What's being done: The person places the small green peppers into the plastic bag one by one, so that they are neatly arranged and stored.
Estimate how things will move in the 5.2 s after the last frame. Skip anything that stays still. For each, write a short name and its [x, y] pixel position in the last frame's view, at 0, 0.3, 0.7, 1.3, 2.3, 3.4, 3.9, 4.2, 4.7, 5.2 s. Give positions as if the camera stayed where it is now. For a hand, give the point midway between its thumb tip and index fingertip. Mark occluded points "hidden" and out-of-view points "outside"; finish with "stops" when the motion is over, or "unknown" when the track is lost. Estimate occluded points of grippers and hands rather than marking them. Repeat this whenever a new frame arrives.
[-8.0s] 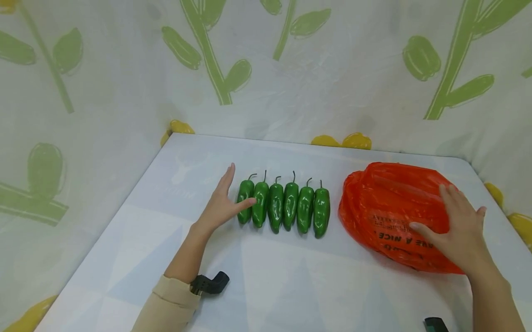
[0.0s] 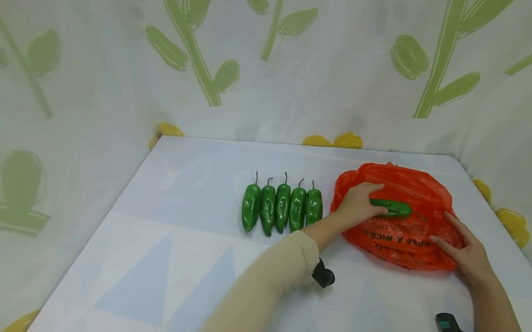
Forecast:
small green pepper: [251, 207] [251, 207] [251, 207] [251, 207] [251, 207] [251, 207] [250, 206] [248, 204] [248, 196] [262, 190]
left hand: [387, 197] [384, 195] [378, 200] [346, 202] [289, 200] [252, 192] [251, 197] [250, 195] [250, 189] [265, 186]

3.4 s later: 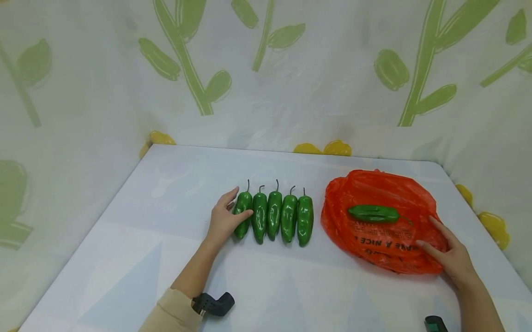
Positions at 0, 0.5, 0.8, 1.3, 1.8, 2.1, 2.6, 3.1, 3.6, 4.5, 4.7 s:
small green pepper: [243, 214] [241, 214] [239, 212] [240, 204] [254, 198] [267, 196] [304, 198] [338, 204] [375, 214] [381, 226] [380, 226]
left hand: [243, 200] [242, 204] [241, 203] [242, 197] [257, 193] [271, 193] [307, 195] [343, 203] [375, 214] [384, 225] [380, 223]

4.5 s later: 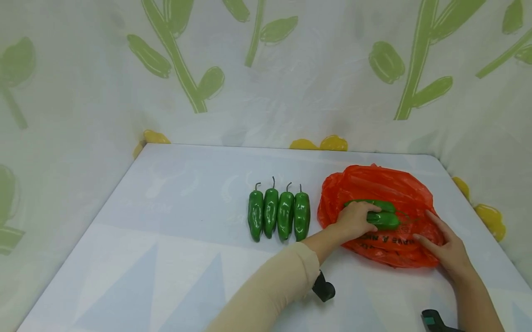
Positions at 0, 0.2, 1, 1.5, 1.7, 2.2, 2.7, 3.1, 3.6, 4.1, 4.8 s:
left hand: [381, 220] [377, 218] [377, 211] [363, 202] [355, 198] [336, 189] [312, 184] [289, 187] [259, 193] [256, 200] [254, 205]

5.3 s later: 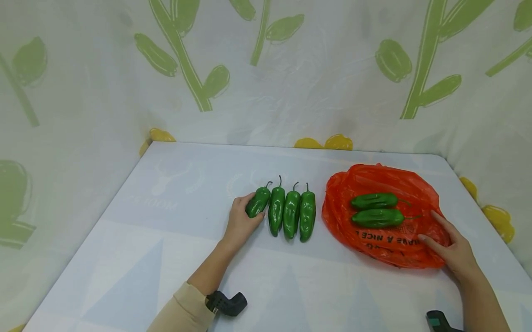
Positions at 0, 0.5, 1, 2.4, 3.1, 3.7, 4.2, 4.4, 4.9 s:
small green pepper: [257, 204] [261, 199] [278, 190] [355, 198] [384, 221] [387, 230] [385, 233] [384, 231] [381, 231]
left hand: [257, 204] [262, 199] [278, 192] [357, 199] [385, 222] [388, 233] [387, 229] [388, 225] [375, 215]

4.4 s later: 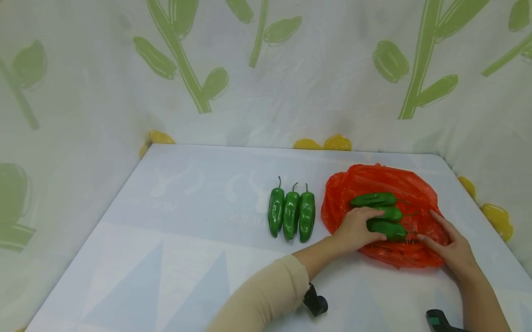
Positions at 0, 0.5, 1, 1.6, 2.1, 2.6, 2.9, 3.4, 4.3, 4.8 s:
small green pepper: [276, 211] [276, 211] [276, 211] [276, 211] [276, 211] [276, 211] [276, 211] [275, 211] [271, 205] [272, 198]
left hand: [387, 225] [374, 215] [355, 203] [325, 183] [298, 180] [277, 191] [274, 196] [277, 200] [275, 199] [274, 197]

